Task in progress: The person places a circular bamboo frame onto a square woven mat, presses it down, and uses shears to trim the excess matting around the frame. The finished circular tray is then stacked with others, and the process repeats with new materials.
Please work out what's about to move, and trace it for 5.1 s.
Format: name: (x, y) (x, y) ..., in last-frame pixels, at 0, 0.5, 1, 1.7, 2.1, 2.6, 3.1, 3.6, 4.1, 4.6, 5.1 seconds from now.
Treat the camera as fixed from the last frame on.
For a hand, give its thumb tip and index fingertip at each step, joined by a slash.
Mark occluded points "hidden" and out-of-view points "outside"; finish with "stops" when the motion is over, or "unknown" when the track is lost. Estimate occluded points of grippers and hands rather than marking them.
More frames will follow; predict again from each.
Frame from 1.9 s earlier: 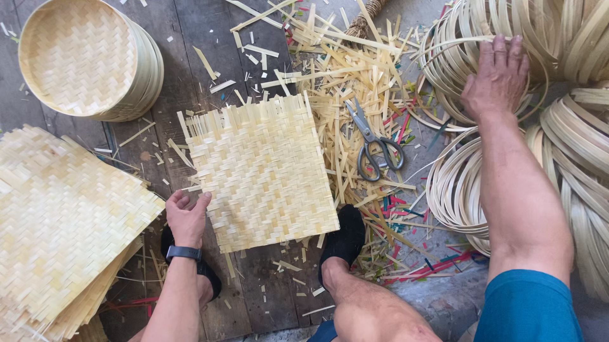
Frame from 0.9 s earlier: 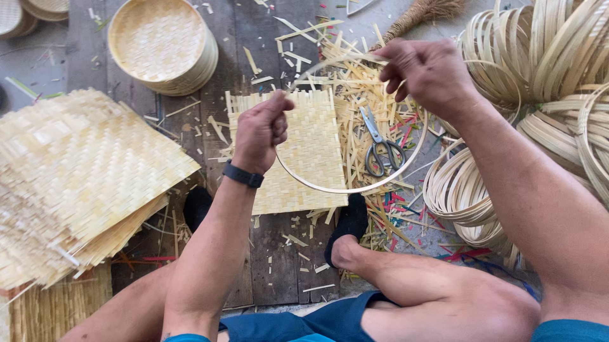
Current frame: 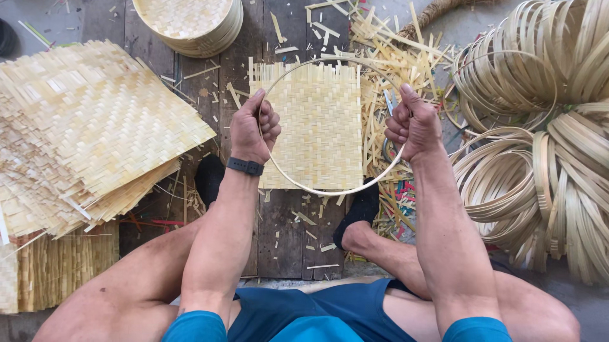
circular bamboo frame: (333, 126) (307, 113) (297, 140) (300, 139) (298, 140) (305, 135) (306, 135) (306, 135) (298, 138) (301, 139) (301, 143)
woven bamboo mat: (308, 126) (308, 126) (308, 126) (308, 126) (308, 126) (303, 127) (305, 129) (304, 129) (298, 134) (301, 137) (301, 142)
left hand: (257, 91)/(262, 111) (242, 103)/(248, 106) (251, 141)/(247, 137) (253, 142)/(247, 138) (253, 140)/(247, 137) (293, 100)/(289, 86) (296, 87)/(294, 88) (293, 85)/(292, 87) (294, 90)/(292, 94) (295, 93)/(288, 105) (296, 91)/(289, 103)
right hand: (407, 84)/(409, 115) (365, 116)/(365, 111) (341, 137)/(346, 130) (344, 137)/(350, 131) (342, 137)/(348, 131) (304, 182)/(290, 140) (300, 169)/(287, 145) (281, 185)/(287, 144) (300, 114)/(305, 98) (318, 85)/(321, 87) (326, 92)/(326, 110)

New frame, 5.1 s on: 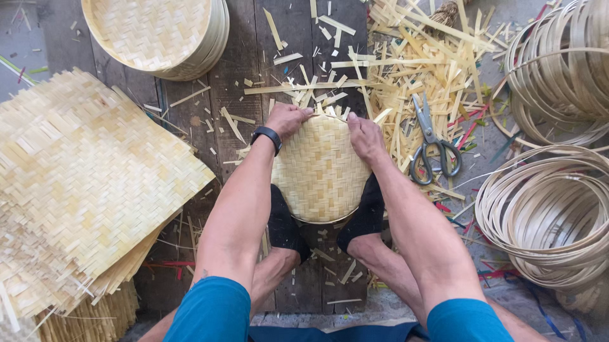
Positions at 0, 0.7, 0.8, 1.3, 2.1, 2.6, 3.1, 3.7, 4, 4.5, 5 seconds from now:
circular bamboo frame: (322, 169) (328, 176) (328, 178) (322, 181) (322, 183) (386, 146) (324, 184) (321, 179) (318, 180) (320, 182) (323, 188)
woven bamboo mat: (322, 168) (326, 178) (325, 182) (317, 184) (322, 184) (387, 143) (321, 182) (320, 176) (317, 178) (320, 182) (322, 189)
metal shears: (431, 143) (431, 143) (431, 143) (431, 143) (431, 143) (431, 143) (427, 151) (425, 185) (406, 190) (391, 176) (382, 167)
round wooden mold: hidden hidden hidden hidden hidden (392, 155) (324, 182) (322, 178) (318, 179) (320, 181) (323, 188)
left hand: (313, 110)/(305, 123) (306, 113)/(288, 104) (277, 124)/(269, 117) (265, 153)/(267, 163) (271, 167)/(270, 170) (348, 182)/(351, 170) (298, 221)/(298, 207) (347, 206)/(313, 163) (346, 206)/(310, 154) (339, 211)/(308, 156) (326, 229)/(327, 163)
right hand: (351, 112)/(351, 128) (310, 103)/(304, 116) (285, 121)/(298, 126) (266, 144)/(303, 146) (307, 141)/(319, 118) (509, 199)/(511, 196) (418, 179)/(438, 161) (406, 194)/(420, 198) (394, 203)/(410, 191) (394, 185)/(405, 178) (385, 180)/(407, 170)

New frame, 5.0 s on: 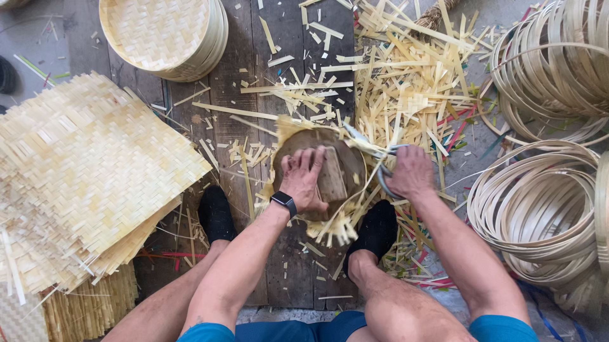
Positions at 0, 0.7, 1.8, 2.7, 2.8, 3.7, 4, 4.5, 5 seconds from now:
circular bamboo frame: (320, 173) (316, 177) (312, 180) (314, 183) (315, 183) (308, 186) (307, 186) (307, 187) (301, 186)
woven bamboo mat: (319, 174) (314, 175) (311, 178) (311, 179) (313, 180) (308, 183) (307, 183) (307, 185) hidden
metal shears: (379, 155) (376, 153) (370, 155) (365, 153) (359, 153) (366, 155) (368, 157) (353, 152) (354, 152)
round wooden mold: (320, 173) (316, 176) (312, 179) (314, 182) (314, 182) (309, 185) (308, 186) (307, 187) (301, 186)
left hand: (323, 213)/(322, 147) (336, 198)/(307, 145) (312, 214)/(328, 155) (327, 212)/(315, 154) (321, 214)/(319, 155) (332, 201)/(297, 156) (325, 214)/(308, 158) (312, 221)/(320, 166) (333, 198)/(302, 158)
right hand: (384, 170)/(405, 159) (391, 161)/(396, 151) (377, 164)/(394, 154) (375, 158)/(390, 152) (377, 156)/(386, 152) (382, 156)/(384, 147) (377, 159)/(387, 151) (377, 154)/(382, 148) (378, 159)/(381, 143)

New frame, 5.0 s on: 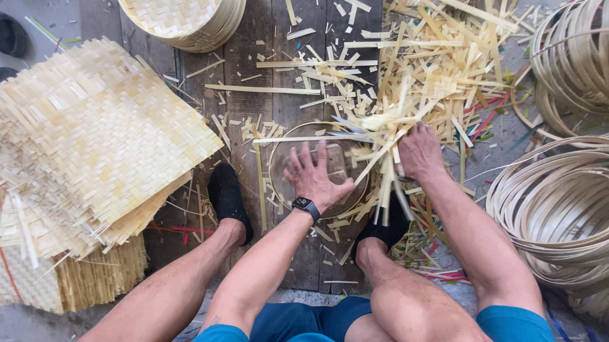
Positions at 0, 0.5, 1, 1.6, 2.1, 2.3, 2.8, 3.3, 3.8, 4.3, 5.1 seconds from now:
circular bamboo frame: (319, 170) (320, 172) (322, 177) (325, 176) (325, 176) (326, 177) (329, 176) (340, 180) (332, 178) stops
metal shears: (376, 139) (430, 121) (392, 159) (381, 154) (437, 204) (444, 166) (451, 128) (446, 132) stops
round wooden mold: (319, 170) (321, 172) (322, 177) (325, 177) (326, 176) (327, 177) (329, 177) (339, 182) (332, 180) stops
left hand: (351, 185)/(322, 141) (345, 200)/(337, 151) (349, 199)/(310, 147) (342, 207)/(325, 147) (344, 207)/(326, 147) (344, 208)/(327, 147) (325, 138)/(313, 118) (351, 133)/(347, 131) (296, 151)/(290, 148) (299, 157)/(290, 155) (296, 158)/(288, 155)
right hand: (401, 147)/(406, 130) (422, 131)/(434, 133) (396, 171)/(413, 160) (396, 170)/(404, 158) (434, 219)/(448, 218) (445, 180)/(454, 175) (436, 156)/(459, 145) (376, 168)/(383, 165) (376, 182)/(381, 180) (386, 183)/(388, 181) (390, 175)/(390, 166)

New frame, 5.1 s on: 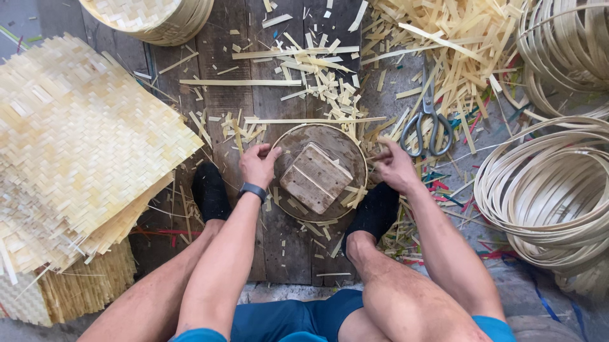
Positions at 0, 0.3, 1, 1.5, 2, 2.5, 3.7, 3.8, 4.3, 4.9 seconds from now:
circular bamboo frame: (318, 173) (320, 176) (323, 155) (323, 154) (308, 146) (321, 131) (251, 132) (260, 139) (313, 167) (317, 165)
woven bamboo mat: hidden hidden hidden hidden hidden (317, 128) (251, 131) (260, 139) (313, 166) (317, 165)
round wooden mold: (318, 175) (321, 178) (324, 154) (324, 152) (313, 139) (335, 135) (333, 141) (305, 141) stops
left hand: (278, 150)/(269, 147) (276, 188)/(279, 197) (295, 188)/(296, 192) (303, 196)/(305, 199) (294, 182)/(280, 179) (306, 170)/(293, 137) (163, 111)/(194, 111) (181, 111)/(206, 115) (269, 117)/(275, 115) (265, 133)/(262, 121)
right hand: (374, 164)/(374, 154) (368, 176)/(370, 178) (369, 165)/(370, 166) (375, 179)/(377, 173) (306, 180)/(351, 110) (333, 152)/(338, 130) (369, 156)/(341, 153) (378, 159)/(350, 159) (355, 132)/(362, 112) (408, 124)/(405, 124)

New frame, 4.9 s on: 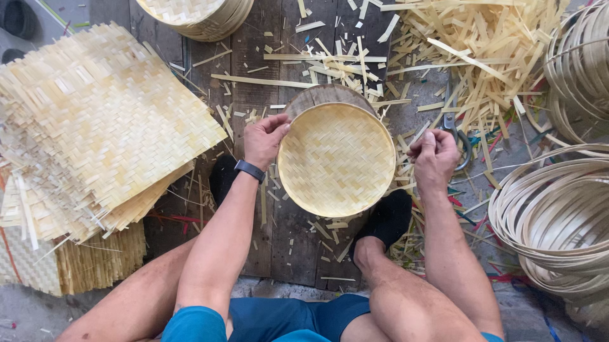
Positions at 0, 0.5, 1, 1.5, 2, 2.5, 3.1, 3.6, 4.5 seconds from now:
circular bamboo frame: (336, 161) (333, 151) (321, 103) outside outside outside outside outside outside
woven bamboo mat: (336, 161) (333, 151) (321, 103) outside outside outside outside outside outside
woven bamboo mat: (116, 114) (116, 114) (116, 114) (116, 114) (116, 114) (116, 114) (147, 113) (336, 128) (335, 140)
left hand: (288, 126)/(286, 115) (359, 205)/(368, 190) (287, 151)/(298, 145) (170, 6)/outside (189, 15)/(199, 11) (191, 95)/(164, 63) (175, 123)/(177, 127) (276, 111)/(285, 97) (186, 19)/(190, 19)
right hand: (429, 130)/(426, 130) (413, 163)/(407, 162) (393, 179)/(393, 176) (382, 176)/(382, 172) (380, 174)/(381, 172) (383, 176)/(383, 173) (386, 174)/(386, 172) (383, 152)/(382, 147) (395, 184)/(391, 182)

